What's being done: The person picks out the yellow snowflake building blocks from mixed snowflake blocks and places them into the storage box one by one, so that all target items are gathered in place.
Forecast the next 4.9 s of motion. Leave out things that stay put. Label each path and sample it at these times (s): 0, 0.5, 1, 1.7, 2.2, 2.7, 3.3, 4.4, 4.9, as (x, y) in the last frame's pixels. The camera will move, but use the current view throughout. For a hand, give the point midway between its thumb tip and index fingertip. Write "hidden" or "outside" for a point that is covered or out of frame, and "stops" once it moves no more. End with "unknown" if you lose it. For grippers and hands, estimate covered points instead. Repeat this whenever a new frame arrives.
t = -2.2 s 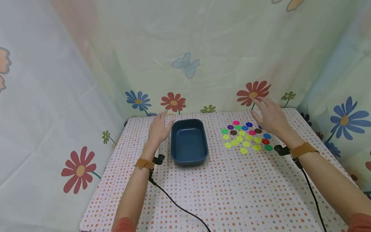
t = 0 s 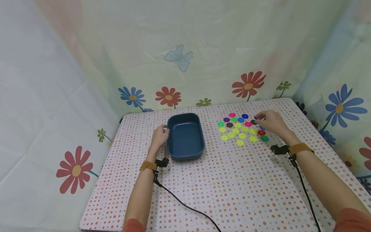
yellow snowflake block: (253, 131) (253, 131) (253, 131) (253, 131) (253, 130) (252, 128) (231, 118) (188, 128) (180, 142)
right hand: (264, 119) (266, 126) (264, 130) (264, 131) (264, 130) (263, 124) (241, 116) (198, 125) (188, 139)

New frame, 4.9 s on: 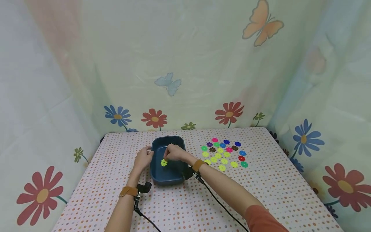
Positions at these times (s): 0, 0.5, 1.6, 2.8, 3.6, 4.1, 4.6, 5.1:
yellow snowflake block: (164, 162) (162, 171) (159, 175) stops
right hand: (173, 160) (171, 166) (170, 170) (176, 152) (218, 138) (232, 139) (240, 146) (237, 154)

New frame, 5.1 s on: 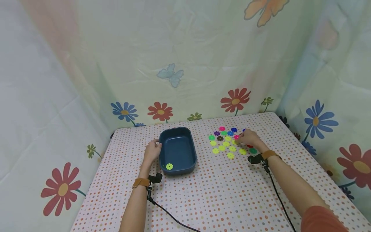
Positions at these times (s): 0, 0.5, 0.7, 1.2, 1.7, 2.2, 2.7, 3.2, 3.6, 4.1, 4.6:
yellow snowflake block: (234, 142) (234, 142) (234, 141) (234, 140) (235, 139) (226, 134) (210, 131) (191, 132) (179, 137) (170, 146) (169, 152)
right hand: (245, 142) (244, 144) (244, 144) (245, 140) (246, 138) (238, 132) (220, 129) (201, 131) (190, 136) (181, 144) (180, 149)

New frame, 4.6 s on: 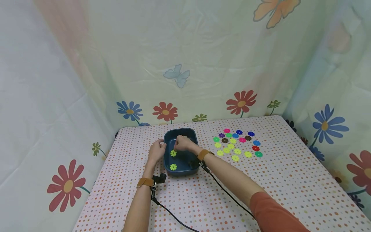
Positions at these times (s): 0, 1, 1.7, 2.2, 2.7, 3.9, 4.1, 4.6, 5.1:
right hand: (184, 150) (182, 155) (180, 154) (180, 152) (182, 148) (216, 131) (225, 130) (242, 134) (246, 139)

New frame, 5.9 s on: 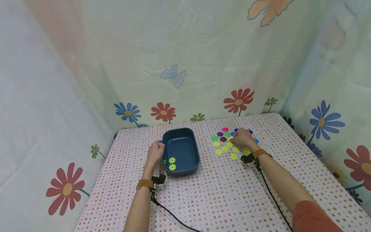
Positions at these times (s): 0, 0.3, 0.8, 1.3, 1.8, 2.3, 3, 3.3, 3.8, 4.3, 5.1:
yellow snowflake block: (231, 139) (232, 138) (234, 138) (230, 133) (212, 129) (191, 130) (176, 138) (173, 142) (172, 149) (171, 154) (172, 154)
right hand: (241, 142) (242, 139) (246, 136) (242, 131) (223, 127) (202, 129) (186, 136) (183, 140) (182, 146) stops

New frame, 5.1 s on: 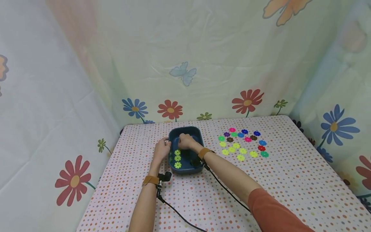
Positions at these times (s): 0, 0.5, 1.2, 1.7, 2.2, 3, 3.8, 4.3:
right hand: (189, 145) (189, 140) (210, 130) (235, 129) (249, 132) (256, 144) (264, 155) (264, 153)

